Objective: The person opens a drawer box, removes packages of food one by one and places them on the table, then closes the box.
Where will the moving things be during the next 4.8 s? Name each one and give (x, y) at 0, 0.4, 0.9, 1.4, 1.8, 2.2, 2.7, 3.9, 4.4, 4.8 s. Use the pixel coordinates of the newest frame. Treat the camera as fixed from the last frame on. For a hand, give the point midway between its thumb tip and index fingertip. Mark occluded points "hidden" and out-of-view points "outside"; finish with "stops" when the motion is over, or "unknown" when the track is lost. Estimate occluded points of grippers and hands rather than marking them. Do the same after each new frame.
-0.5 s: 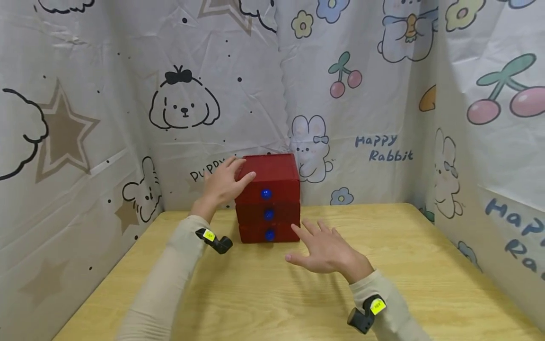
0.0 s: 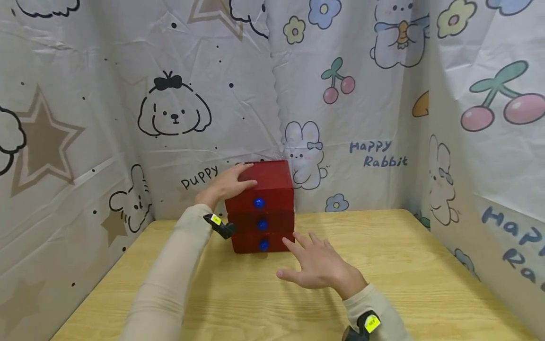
right hand: (280, 252) (270, 259) (259, 225) (254, 204) (254, 202) (254, 202) (254, 203) (253, 206) stops

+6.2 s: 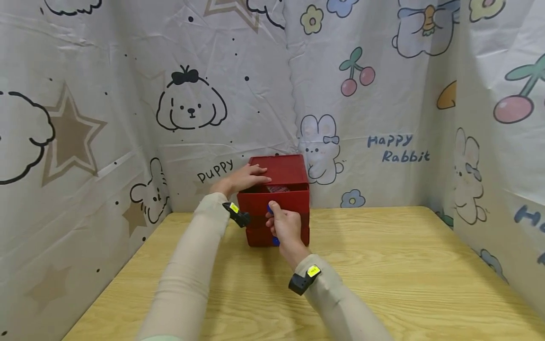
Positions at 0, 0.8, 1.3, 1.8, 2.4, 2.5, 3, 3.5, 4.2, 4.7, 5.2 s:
right hand: (267, 208) (268, 210) (268, 212) (268, 212) (268, 213) (268, 213) (268, 214) (268, 216) stops

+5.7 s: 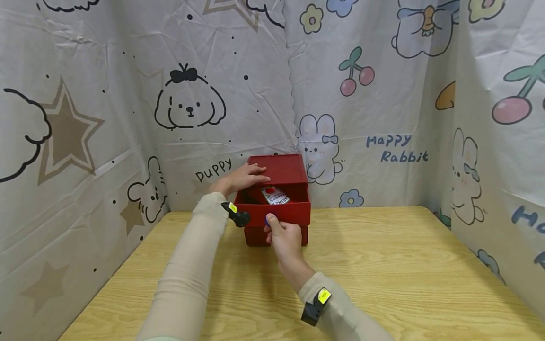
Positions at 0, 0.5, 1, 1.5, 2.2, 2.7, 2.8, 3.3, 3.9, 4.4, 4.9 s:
left hand: (266, 173) (267, 173) (266, 174) (267, 174) (267, 174) (267, 174) (267, 174) (262, 169) (255, 178) stops
right hand: (266, 222) (266, 223) (266, 225) (265, 227) (266, 229) (267, 232) (267, 232) (267, 233) (264, 237) (252, 205) (257, 202)

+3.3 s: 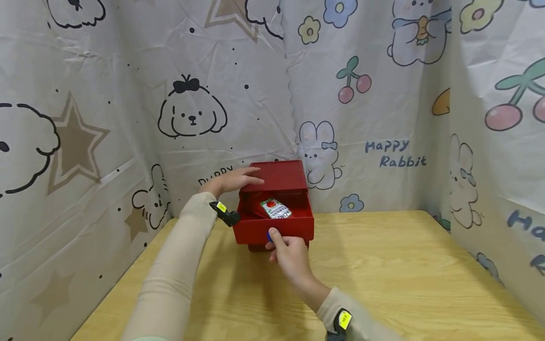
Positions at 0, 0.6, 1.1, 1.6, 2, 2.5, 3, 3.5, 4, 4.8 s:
red Heinz ketchup pouch: (275, 207) (275, 207) (275, 207) (275, 207) (261, 205) (256, 202) (254, 197) (257, 196) (255, 197) (279, 173)
left hand: (262, 175) (256, 183) stops
right hand: (268, 237) (266, 241) (254, 211) (259, 207) (261, 206) (263, 204) (262, 202) (261, 202) (264, 202) (290, 179)

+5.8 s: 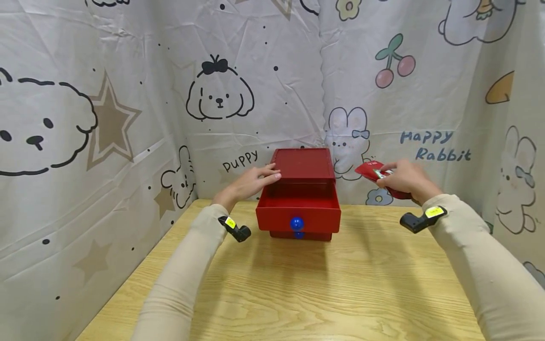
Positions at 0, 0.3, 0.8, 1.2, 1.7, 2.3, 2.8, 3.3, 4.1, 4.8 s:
red Heinz ketchup pouch: (384, 178) (390, 195) (386, 211) (388, 221) (386, 224) stops
right hand: (376, 178) (383, 195) (378, 209) (382, 219) (382, 224) (380, 206) (354, 212) (314, 228) (287, 223) (286, 217)

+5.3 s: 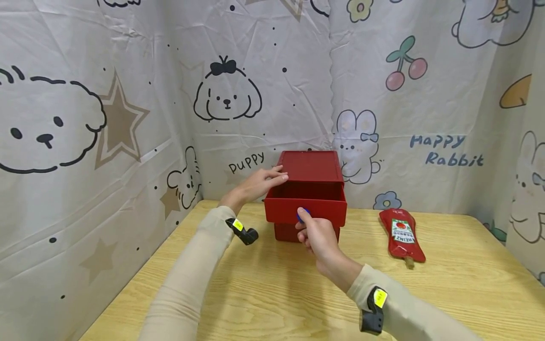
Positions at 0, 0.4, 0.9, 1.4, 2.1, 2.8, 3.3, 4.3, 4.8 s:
red top drawer with blue knob: (305, 212) (305, 208) (306, 204) (307, 198) (308, 193) stops
red middle drawer with blue knob: hidden (306, 219) (306, 219) (306, 219) (306, 219) (307, 214) (306, 215) (306, 227) (306, 230)
right hand: (295, 216) (297, 213) (297, 208) (298, 203) (299, 197) (302, 215) (300, 213) (299, 228) (298, 232)

